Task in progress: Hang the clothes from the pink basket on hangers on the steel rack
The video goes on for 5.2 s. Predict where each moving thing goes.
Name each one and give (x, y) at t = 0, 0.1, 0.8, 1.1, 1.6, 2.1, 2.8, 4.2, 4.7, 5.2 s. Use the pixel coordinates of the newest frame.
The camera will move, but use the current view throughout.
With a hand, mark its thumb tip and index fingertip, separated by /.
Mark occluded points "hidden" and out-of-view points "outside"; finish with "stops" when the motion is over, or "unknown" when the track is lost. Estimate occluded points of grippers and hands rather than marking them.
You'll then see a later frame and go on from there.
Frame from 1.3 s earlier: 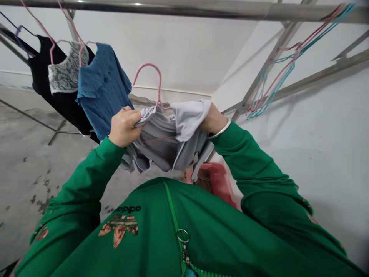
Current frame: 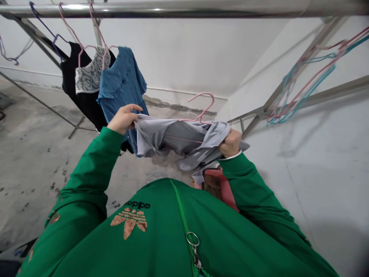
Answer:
light grey top: (182, 142) (182, 143) (190, 141) (187, 140) (183, 137) (190, 128) (190, 124) (166, 164) (175, 167) (175, 150)
pink hanger: (199, 121) (200, 123) (190, 125) (183, 127) (174, 128) (173, 120) (168, 118) (185, 188) (174, 153) (171, 137)
left hand: (139, 121)/(145, 113) (136, 122)/(142, 118) (172, 130)/(172, 130) (164, 131)/(165, 131) (155, 130)/(158, 129) (154, 127)/(156, 125) (151, 125)/(153, 121) (164, 176)/(170, 178) (152, 153)/(156, 151) (157, 141)/(158, 139)
right hand: (213, 134)/(215, 141) (215, 136)/(217, 144) (220, 120)/(208, 122) (222, 118)/(215, 111) (215, 115)/(215, 104) (217, 103)/(215, 92) (226, 103)/(222, 85) (178, 171)/(172, 160) (206, 155)/(207, 152) (201, 145)/(201, 148)

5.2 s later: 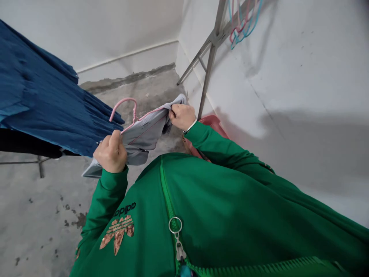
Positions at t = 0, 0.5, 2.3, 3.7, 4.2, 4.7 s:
light grey top: (147, 132) (138, 125) (158, 146) (151, 139) (160, 132) (161, 109)
pink hanger: (135, 122) (119, 117) (173, 161) (162, 128) (170, 108) (156, 62)
left hand: (119, 136)/(121, 132) (107, 130)/(109, 126) (150, 157)/(158, 154) (108, 118)/(105, 112) (129, 124)/(120, 125) (145, 109)/(131, 102)
right hand: (170, 111)/(172, 114) (160, 114)/(166, 120) (163, 141)/(160, 142) (167, 114)/(174, 125) (171, 63)/(180, 89) outside

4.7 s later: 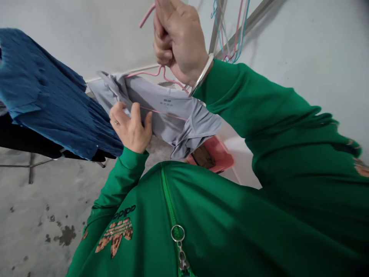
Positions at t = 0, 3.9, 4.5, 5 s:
light grey top: (164, 114) (153, 105) (159, 110) (171, 115)
pink hanger: (163, 75) hidden (160, 59) (165, 63)
left hand: (150, 114)/(138, 107) (126, 136)/(128, 136) (126, 140)/(129, 130) (114, 111)/(116, 110)

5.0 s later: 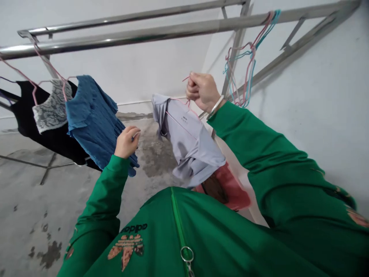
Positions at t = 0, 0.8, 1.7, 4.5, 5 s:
light grey top: (187, 142) (178, 152) (131, 124) (113, 117) (113, 117)
pink hanger: (188, 104) (180, 126) (93, 69) hidden (88, 72)
khaki shorts: (213, 188) (213, 188) (213, 188) (214, 162) (193, 161)
left hand: (140, 133)/(142, 131) (154, 130)/(153, 132) (129, 156)/(132, 152) (195, 181)/(193, 173) unknown
right hand: (189, 69)/(194, 84) (198, 128)/(190, 117) (117, 100)/(126, 107) (215, 173)/(207, 176) (193, 166)/(188, 154)

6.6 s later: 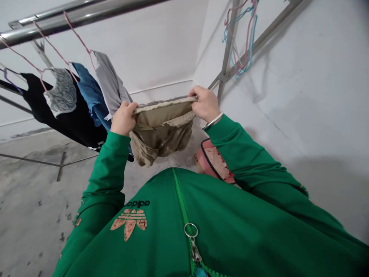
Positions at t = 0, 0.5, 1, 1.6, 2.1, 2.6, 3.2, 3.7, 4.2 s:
khaki shorts: (163, 129) (166, 130) (173, 134) (178, 131) (181, 134) (183, 125) (167, 127) (176, 135) (175, 135)
pink hanger: hidden hidden (251, 4) (251, 4) (245, 10) (244, 6) (213, 111) (195, 120) (199, 122)
left hand: (135, 115)/(140, 107) (150, 118)/(149, 122) (154, 117)/(155, 115) (173, 107)/(168, 110) (173, 110)/(168, 113) (170, 103)/(167, 104) (157, 105)/(159, 107) (181, 123)/(181, 124) (164, 120)/(167, 120)
right hand: (193, 102)/(187, 99) (183, 104)/(179, 100) (199, 110)/(194, 107) (234, 37)/(245, 34) (260, 36)/(259, 38) (260, 39)/(252, 53) (216, 110)/(209, 117) (185, 120)/(185, 127) (198, 118)/(198, 125)

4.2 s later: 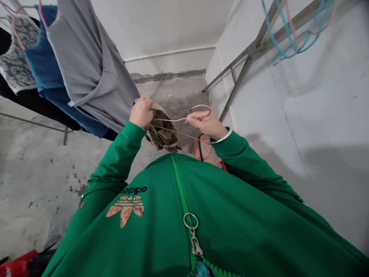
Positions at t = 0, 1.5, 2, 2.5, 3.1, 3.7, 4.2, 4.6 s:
khaki shorts: (161, 129) (171, 134) (166, 131) (156, 123) (162, 130) (165, 131) (157, 131) (158, 133)
pink hanger: (186, 122) (194, 118) (188, 112) (178, 86) (164, 101) (160, 103) (151, 104) (152, 109)
left hand: (149, 110)/(154, 110) (164, 123)/(167, 124) (158, 118)/(162, 120) (146, 103)/(149, 105) (139, 113)/(145, 107) (141, 107)/(144, 105) (135, 106)/(138, 105) (135, 112)/(138, 114)

